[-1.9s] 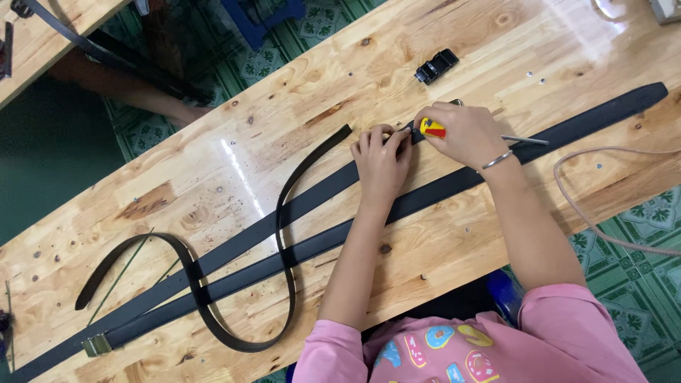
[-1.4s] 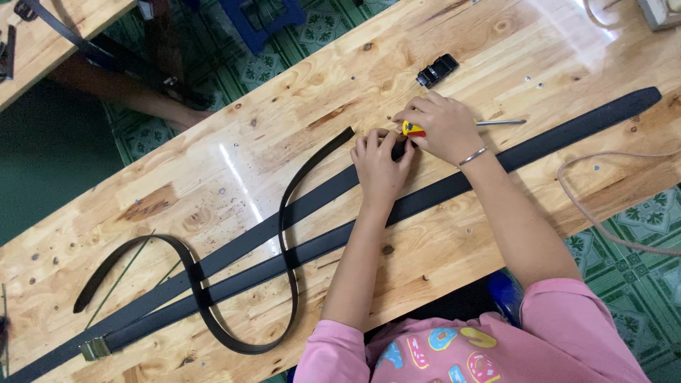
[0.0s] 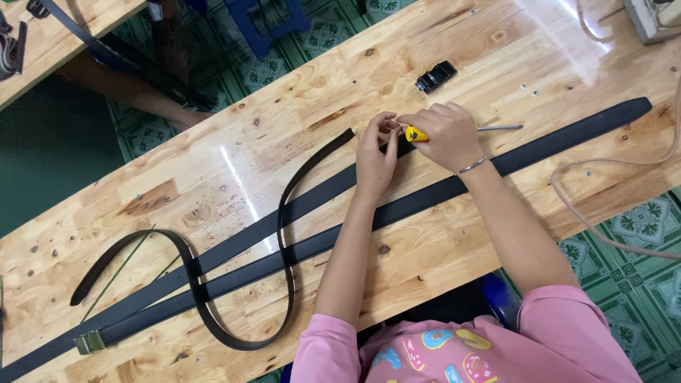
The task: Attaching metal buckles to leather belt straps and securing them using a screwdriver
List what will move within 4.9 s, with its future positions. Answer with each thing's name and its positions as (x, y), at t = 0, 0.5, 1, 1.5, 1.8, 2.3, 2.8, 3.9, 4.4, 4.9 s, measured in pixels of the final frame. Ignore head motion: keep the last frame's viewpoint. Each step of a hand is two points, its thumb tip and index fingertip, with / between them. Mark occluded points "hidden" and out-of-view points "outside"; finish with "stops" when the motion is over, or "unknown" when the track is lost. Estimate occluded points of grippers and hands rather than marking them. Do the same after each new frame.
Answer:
yellow and red screwdriver: (417, 134) (422, 135) (440, 126) (440, 129) (437, 132) (433, 134) (430, 135) (433, 140) (430, 136) (439, 129)
black leather belt with pin buckle: (245, 239) (246, 236) (250, 236) (249, 235) (249, 235) (248, 235) (245, 237) (244, 239) (231, 239) (232, 243)
left hand: (399, 130)/(395, 116) (394, 126)/(393, 115) (403, 130)/(398, 127) (418, 142)/(407, 127) (419, 147)/(408, 129) (418, 148)/(407, 129) (409, 143)/(406, 132) (409, 146)/(407, 140) (407, 138)/(405, 134) (407, 138)/(407, 136)
right hand: (408, 132)/(405, 120) (409, 127)/(408, 119) (423, 123)/(420, 114) (431, 136)/(427, 124) (426, 141)/(423, 128) (421, 144)/(421, 130) (422, 143)/(422, 129) (426, 152)/(422, 132) (422, 136)/(421, 130) (426, 138)/(418, 129)

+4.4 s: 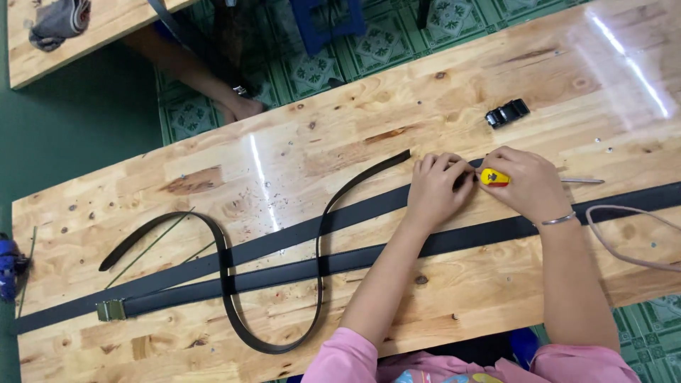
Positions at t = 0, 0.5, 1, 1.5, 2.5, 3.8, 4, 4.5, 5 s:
yellow and red screwdriver: (495, 178) (508, 173) (579, 133) (607, 182) (531, 175) (533, 153) (534, 151) (531, 158) (525, 146)
black leather belt with pin buckle: (271, 243) (271, 246) (280, 247) (294, 242) (301, 241) (297, 242) (296, 242) (290, 243) (289, 244)
left hand: (472, 176)/(470, 171) (472, 177)/(471, 173) (475, 181)/(472, 178) (476, 179)/(477, 175) (472, 179)/(478, 171) (484, 189)/(471, 167) stops
right hand: (485, 176)/(485, 170) (491, 180)/(484, 169) (590, 100)/(624, 103) (579, 183)/(603, 167) (510, 184)/(538, 170) (545, 125)/(550, 130) (550, 120)/(562, 124) (539, 163)/(561, 135) (528, 142)/(548, 133)

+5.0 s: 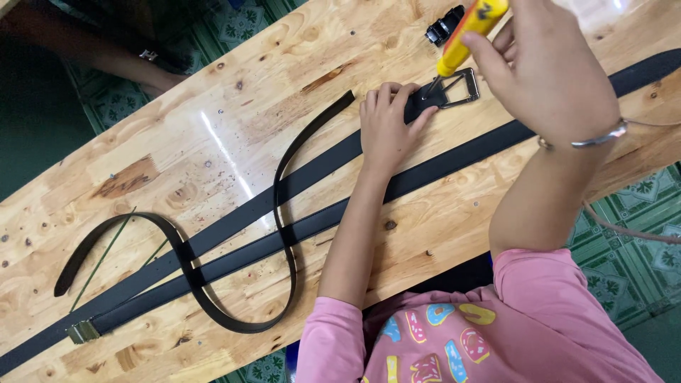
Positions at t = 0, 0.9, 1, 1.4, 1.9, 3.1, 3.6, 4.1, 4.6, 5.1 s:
yellow and red screwdriver: (462, 43) (466, 40) (469, 43) (469, 37) (453, 53) (457, 51) (464, 65) (474, 60) (456, 51) (479, 54)
black leather belt with pin buckle: (240, 218) (241, 220) (241, 220) (241, 218) (240, 219) (240, 219) (225, 229) stops
right hand: (464, 36)/(484, 20) (459, 44)/outside (481, 46)/outside (471, 43)/outside (446, 46)/(440, 17) (469, 65)/(445, 7) (468, 75)/(465, 34) (456, 67)/(489, 20) (447, 85)/(443, 21) (470, 13)/(489, 15)

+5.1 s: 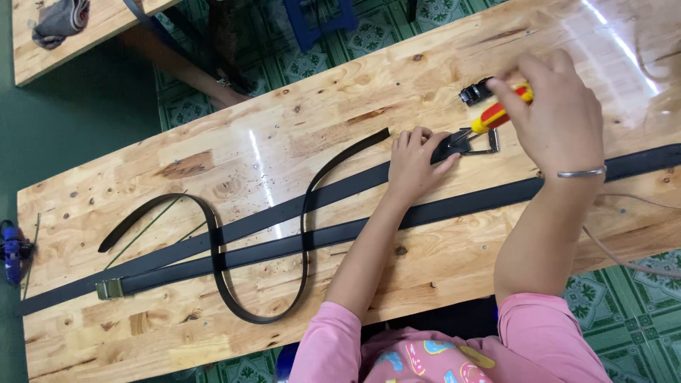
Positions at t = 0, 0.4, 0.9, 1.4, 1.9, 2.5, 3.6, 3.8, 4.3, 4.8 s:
yellow and red screwdriver: (497, 113) (477, 106) (474, 96) (484, 99) (485, 103) (480, 98) (482, 100) (476, 103) stops
right hand: (493, 82)/(508, 86) (470, 108)/(475, 76) (459, 104)/(467, 87) (488, 102)/(489, 57) (486, 103)/(489, 59) (490, 105)/(490, 52) (472, 96)/(478, 70) (478, 109)/(470, 71) (468, 97)/(463, 70) (480, 109)/(468, 62)

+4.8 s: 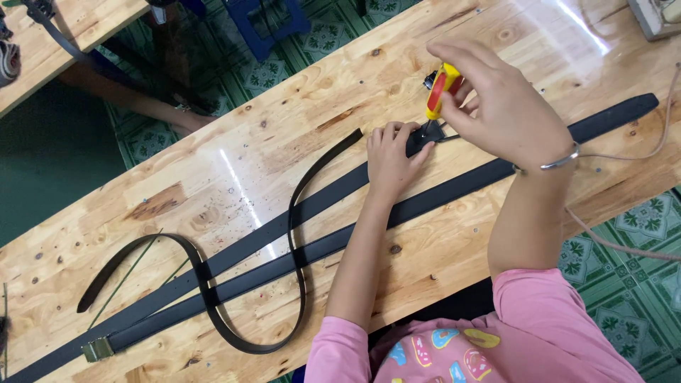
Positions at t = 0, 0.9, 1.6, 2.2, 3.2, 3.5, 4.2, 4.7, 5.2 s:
yellow and red screwdriver: (439, 93) (452, 97) (461, 89) (452, 92) (452, 87) (452, 90) (449, 97) (450, 102) (451, 103)
right hand: (447, 98)/(426, 53) (448, 103)/(433, 50) (458, 85)/(453, 48) (465, 98)/(445, 50) (451, 84)/(441, 57) (454, 85)/(437, 65) (443, 94)/(434, 64) (435, 89)/(436, 76) (431, 99)/(447, 64)

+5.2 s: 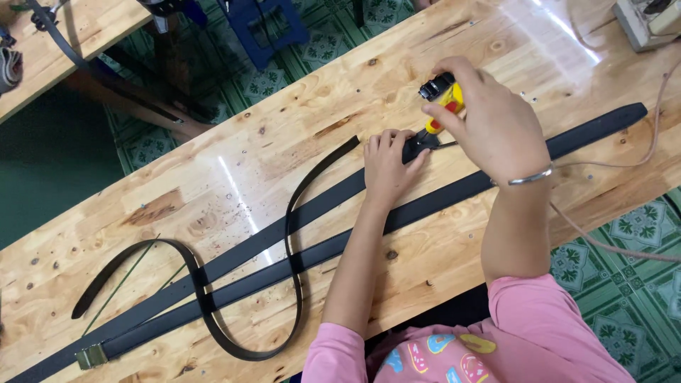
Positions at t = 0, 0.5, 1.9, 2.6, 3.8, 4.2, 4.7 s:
yellow and red screwdriver: (446, 111) (448, 95) (449, 101) (443, 97) (441, 100) (446, 102) (454, 103)
right hand: (426, 106)/(441, 74) (443, 101)/(441, 64) (437, 97)/(442, 74) (440, 111)/(442, 82) (450, 105)/(431, 62) (443, 109)/(432, 71) (439, 102)/(458, 84)

